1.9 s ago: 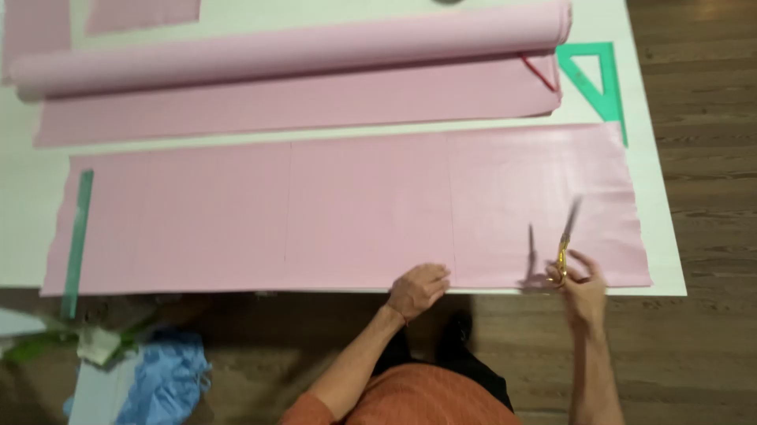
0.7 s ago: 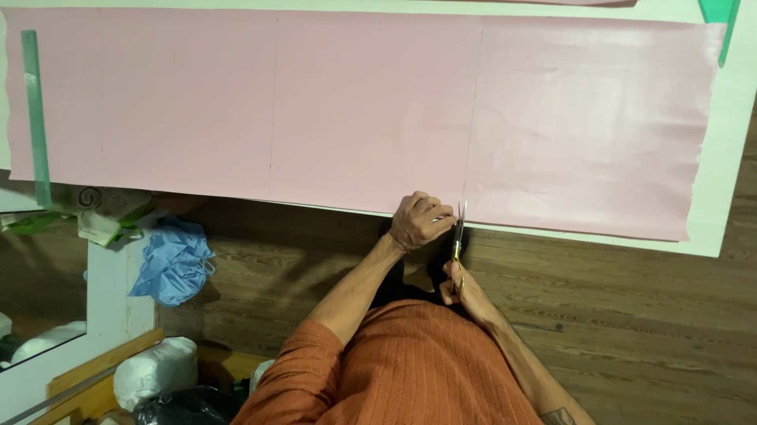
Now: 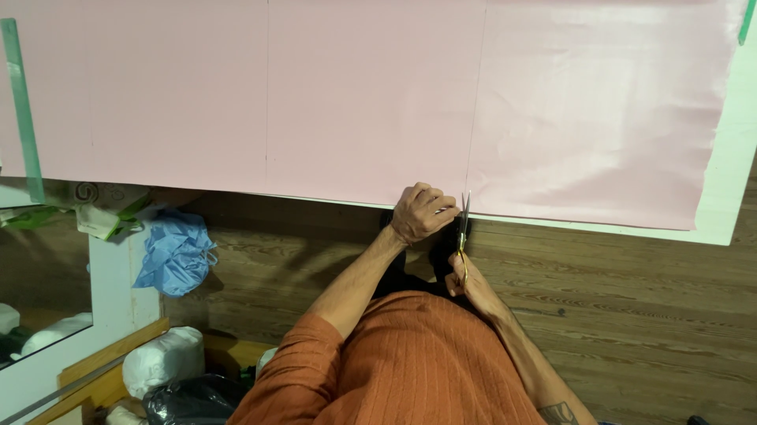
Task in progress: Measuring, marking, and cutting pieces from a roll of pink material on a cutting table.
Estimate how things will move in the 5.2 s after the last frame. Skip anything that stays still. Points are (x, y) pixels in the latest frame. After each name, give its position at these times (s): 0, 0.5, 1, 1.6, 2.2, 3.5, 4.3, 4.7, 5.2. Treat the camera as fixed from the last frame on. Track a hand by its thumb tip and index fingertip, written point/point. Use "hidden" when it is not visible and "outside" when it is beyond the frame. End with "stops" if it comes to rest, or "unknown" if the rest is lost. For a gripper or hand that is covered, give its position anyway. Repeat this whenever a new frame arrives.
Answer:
gold-handled scissors: (462, 240) (461, 239) (462, 239) (462, 237) (462, 236) (464, 222) (463, 214) stops
left hand: (456, 213)/(453, 210) (456, 212)/(454, 208) (456, 211)/(453, 208) (457, 211)/(454, 208) (457, 211)/(454, 208) (453, 220)/(452, 214) (453, 218)/(451, 213) (453, 217)/(451, 212) (450, 229)/(454, 213)
right hand: (458, 257)/(452, 270) (456, 258)/(447, 266) (458, 256)/(450, 269) (456, 256)/(447, 264) (454, 257)/(450, 270) (460, 239)/(451, 255) (459, 229)/(450, 244) (462, 220)/(454, 238) (463, 220)/(443, 234)

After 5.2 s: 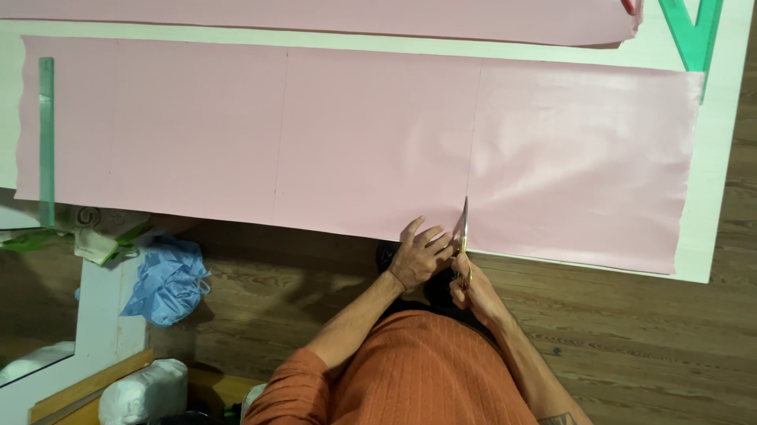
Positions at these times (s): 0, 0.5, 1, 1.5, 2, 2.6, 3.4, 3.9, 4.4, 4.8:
gold-handled scissors: (464, 242) (463, 232) (463, 224) (466, 209) (466, 187) (468, 165) (469, 136) (469, 116) (471, 100) (470, 89)
right hand: (461, 253)/(443, 266) (460, 244)/(448, 259) (462, 234)/(448, 253) (464, 219)/(453, 242) (466, 196)/(455, 218) (469, 173)/(454, 197) (469, 142)/(455, 168) (468, 120)/(463, 149) (468, 105)/(466, 135) (469, 92)/(467, 122)

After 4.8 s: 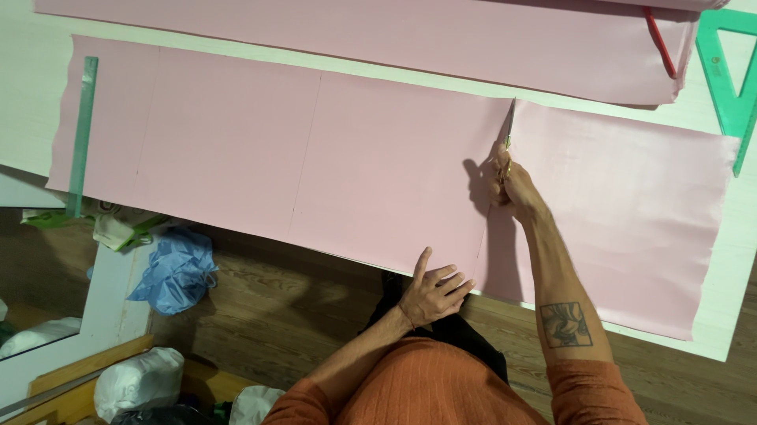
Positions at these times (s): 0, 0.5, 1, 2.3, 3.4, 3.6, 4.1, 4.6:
gold-handled scissors: (507, 142) (508, 125) (484, 208) (332, 294) (322, 281) stops
left hand: (465, 305)/(471, 286) (464, 302)/(469, 284) (459, 302)/(468, 282) (310, 252)/(308, 248) (314, 253)/(316, 250) stops
right hand: (506, 145)/(499, 173) (501, 127)/(499, 155) (492, 211)/(476, 231) (331, 305)/(329, 326) (309, 298)/(311, 311) (312, 295)/(310, 311) (309, 298)/(314, 312) (306, 290)/(308, 303)

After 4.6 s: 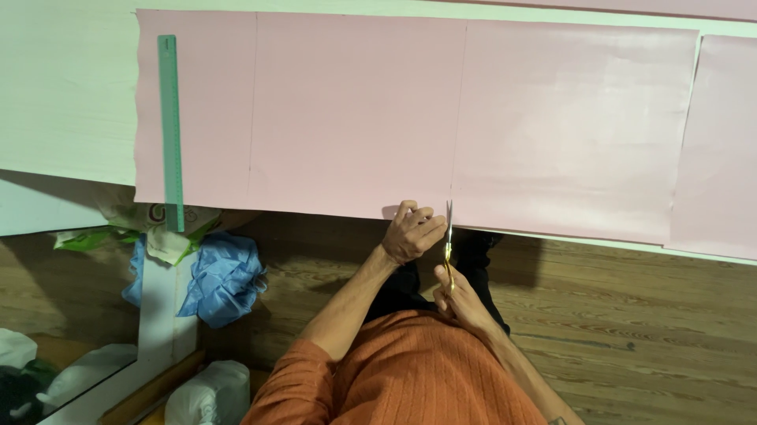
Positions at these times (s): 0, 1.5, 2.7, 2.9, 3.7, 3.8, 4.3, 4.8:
gold-handled scissors: (448, 250) (450, 236) (453, 232) (455, 231) (452, 217) (454, 215) (456, 199) (458, 184)
right hand: (440, 268)/(437, 282) (447, 250)/(443, 269) (449, 247)/(444, 265) (462, 237)/(447, 262) (449, 233)/(443, 251) (451, 229)/(440, 249) (453, 211)/(442, 230) (455, 194)/(447, 218)

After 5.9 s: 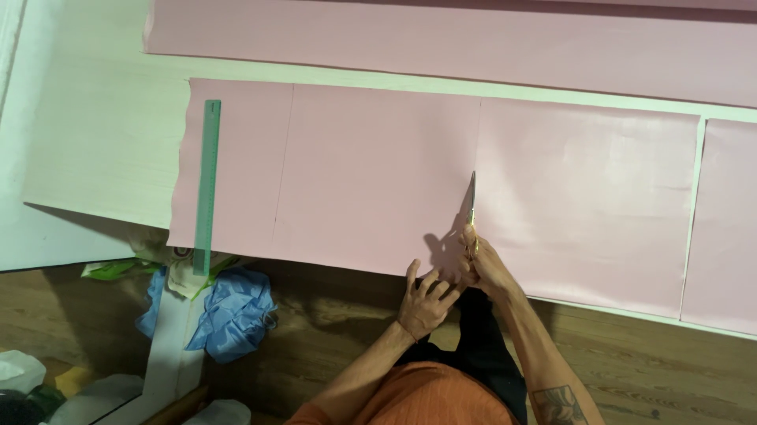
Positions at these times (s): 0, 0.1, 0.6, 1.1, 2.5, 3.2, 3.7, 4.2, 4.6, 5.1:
gold-handled scissors: (471, 216) (471, 215) (452, 225) (453, 230) (461, 196) (462, 177) (465, 165) (465, 153) (468, 154) (654, 291)
left hand: (450, 296)/(460, 288) (449, 296)/(455, 291) (439, 310)/(438, 295) (443, 310)/(443, 293) (440, 306)/(453, 291) (442, 304)/(457, 286) (442, 303)/(458, 285) (441, 303)/(456, 286) (444, 306)/(456, 286) (455, 295)/(444, 294)
right hand: (471, 225)/(460, 249) (471, 225)/(458, 248) (452, 232)/(438, 247) (453, 239)/(440, 262) (459, 205)/(445, 227) (460, 183)/(453, 209) (461, 171)/(454, 197) (461, 152)/(457, 179) (472, 158)/(463, 188) (605, 294)/(632, 307)

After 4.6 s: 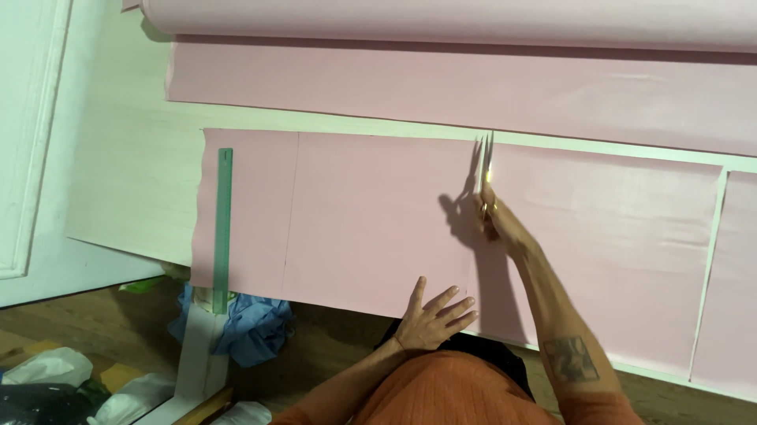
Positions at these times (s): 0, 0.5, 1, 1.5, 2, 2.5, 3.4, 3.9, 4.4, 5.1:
gold-handled scissors: (487, 179) (689, 324) (715, 327) outside outside (712, 350) outside outside outside outside
pink square piece with a rough edge: (733, 279) (733, 279) (733, 279) (733, 279) outside outside hidden hidden hidden hidden
pink square piece with straight edges: (591, 254) (582, 257) (581, 249) (716, 276) (728, 275) (636, 284) (744, 277) (740, 272) (745, 271) outside
left hand: (463, 332)/(475, 312) (474, 322)/(463, 320) (481, 328)/(471, 328) (559, 342)/(559, 339) (583, 333)/(592, 323) (498, 345)/(514, 332) (609, 355)/(607, 326) (601, 345)/(605, 329) (605, 341)/(607, 331) (582, 364)/(587, 339)
right hand: (491, 184)/(483, 213) (635, 325)/(665, 339) (668, 331)/(694, 342) outside outside (709, 368)/(730, 370) outside outside outside outside

